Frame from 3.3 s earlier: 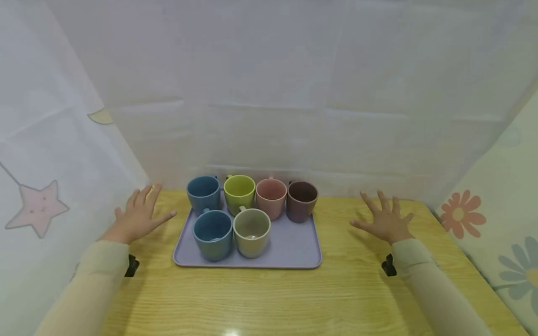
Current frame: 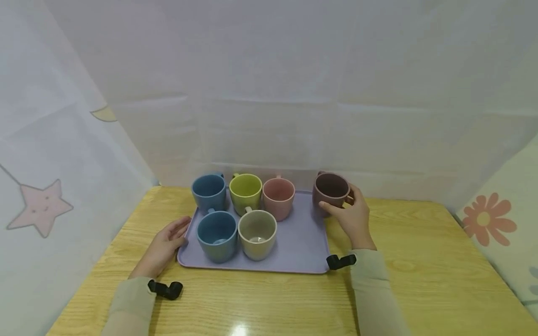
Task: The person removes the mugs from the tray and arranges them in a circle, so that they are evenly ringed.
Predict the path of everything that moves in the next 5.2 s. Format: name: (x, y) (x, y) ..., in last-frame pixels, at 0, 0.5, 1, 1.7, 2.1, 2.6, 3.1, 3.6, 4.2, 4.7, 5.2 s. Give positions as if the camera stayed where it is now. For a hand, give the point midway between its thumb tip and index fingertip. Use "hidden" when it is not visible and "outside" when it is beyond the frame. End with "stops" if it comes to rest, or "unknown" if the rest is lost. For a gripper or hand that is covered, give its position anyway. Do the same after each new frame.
dark brown mug: (330, 194) (360, 195) (392, 203) (408, 203) (411, 205) stops
right hand: (326, 193) (356, 193) (389, 201) (405, 201) (408, 201) (412, 204) (407, 212) (355, 214) (300, 204) (283, 192) (275, 190)

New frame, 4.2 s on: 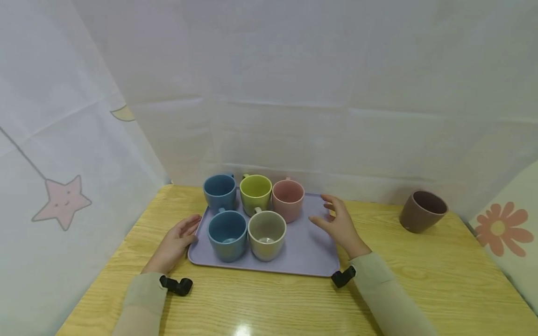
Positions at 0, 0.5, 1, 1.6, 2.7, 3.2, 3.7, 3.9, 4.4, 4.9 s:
pink mug: (288, 200) (288, 200) (288, 200) (289, 200) (311, 204) (338, 204) (364, 203) (370, 205) (383, 208) (388, 209)
right hand: (309, 206) (292, 194) (284, 191) (285, 193) (309, 199) (336, 197) (363, 194) (370, 196) (384, 200) (391, 202)

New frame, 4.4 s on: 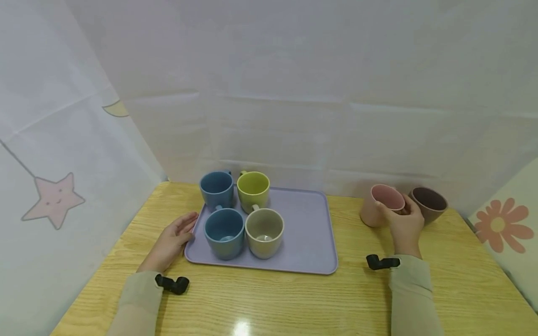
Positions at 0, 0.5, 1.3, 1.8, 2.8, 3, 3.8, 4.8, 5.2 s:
beige mug: (264, 232) (264, 232) (264, 232) (264, 232) (264, 232) (264, 232) (265, 233) (266, 234) (277, 234)
right hand: (383, 197) (390, 199) (393, 196) (370, 185) (275, 224) (268, 227) (263, 227) (263, 227) (274, 226)

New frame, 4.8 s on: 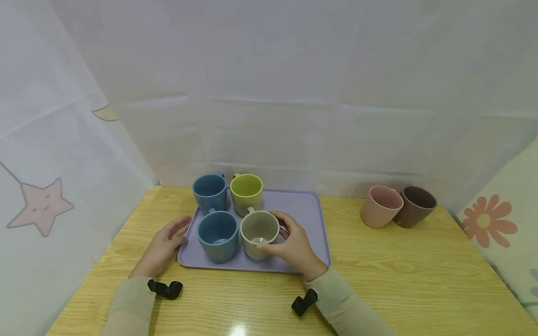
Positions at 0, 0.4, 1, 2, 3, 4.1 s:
beige mug: (260, 235) (271, 235) (309, 229) (354, 231) (372, 229) (371, 230)
right hand: (257, 229) (268, 228) (307, 220) (353, 219) (376, 224) (364, 221)

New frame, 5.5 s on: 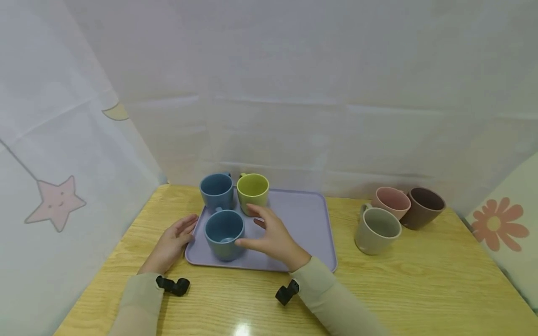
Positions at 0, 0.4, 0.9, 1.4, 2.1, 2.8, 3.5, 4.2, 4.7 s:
blue mug: (224, 235) (225, 235) (225, 235) (228, 236) (241, 239) (277, 229) (323, 218) (384, 203) (424, 203)
right hand: (235, 224) (222, 226) (221, 227) (223, 230) (236, 231) (273, 221) (321, 208) (385, 195) (431, 195)

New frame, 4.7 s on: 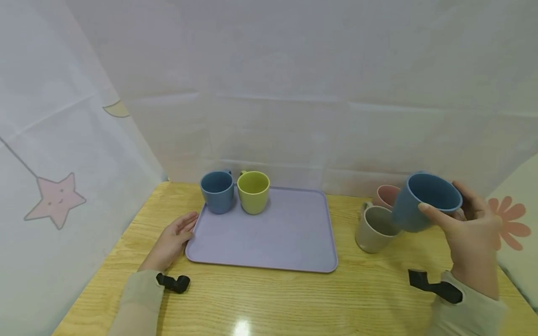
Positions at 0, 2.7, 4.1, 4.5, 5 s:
blue mug: (425, 202) hidden (452, 233) stops

